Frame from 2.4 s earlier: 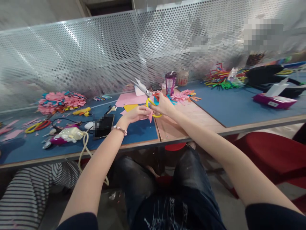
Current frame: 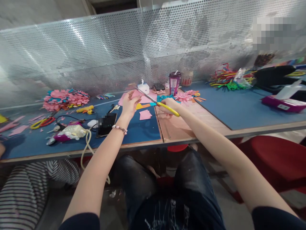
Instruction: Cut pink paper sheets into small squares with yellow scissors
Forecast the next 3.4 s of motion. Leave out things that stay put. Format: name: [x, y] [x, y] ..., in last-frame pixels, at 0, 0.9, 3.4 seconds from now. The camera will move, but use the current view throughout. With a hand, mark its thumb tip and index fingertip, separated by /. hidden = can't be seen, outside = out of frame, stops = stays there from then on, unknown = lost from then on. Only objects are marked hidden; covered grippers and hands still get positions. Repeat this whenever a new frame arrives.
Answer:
yellow-handled scissors: [158, 103] [158, 103] [179, 88]
right hand: [160, 108]/[161, 110] [160, 108]/[161, 110] [168, 87]/[161, 89]

